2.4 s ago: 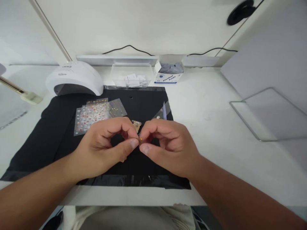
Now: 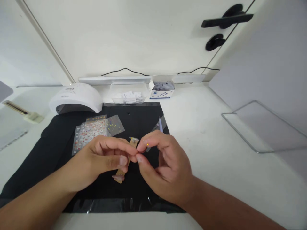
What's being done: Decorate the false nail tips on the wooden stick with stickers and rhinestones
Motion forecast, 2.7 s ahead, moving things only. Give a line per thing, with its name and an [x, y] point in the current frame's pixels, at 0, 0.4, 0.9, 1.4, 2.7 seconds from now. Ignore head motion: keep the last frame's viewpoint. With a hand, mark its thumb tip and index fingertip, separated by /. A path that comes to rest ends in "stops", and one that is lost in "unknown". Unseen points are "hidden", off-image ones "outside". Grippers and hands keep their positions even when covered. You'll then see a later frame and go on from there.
tiny gold nail sticker: [147, 145] [145, 145] [146, 135] [149, 130] [141, 128]
left hand: [130, 160]/[137, 153] [134, 164]/[146, 152] [133, 167]/[149, 150] [134, 162]/[146, 151] [129, 153]/[139, 139]
right hand: [141, 153]/[144, 149] [144, 151]/[141, 147] [146, 149]/[142, 140] [145, 150]/[145, 135] [142, 148]/[140, 132]

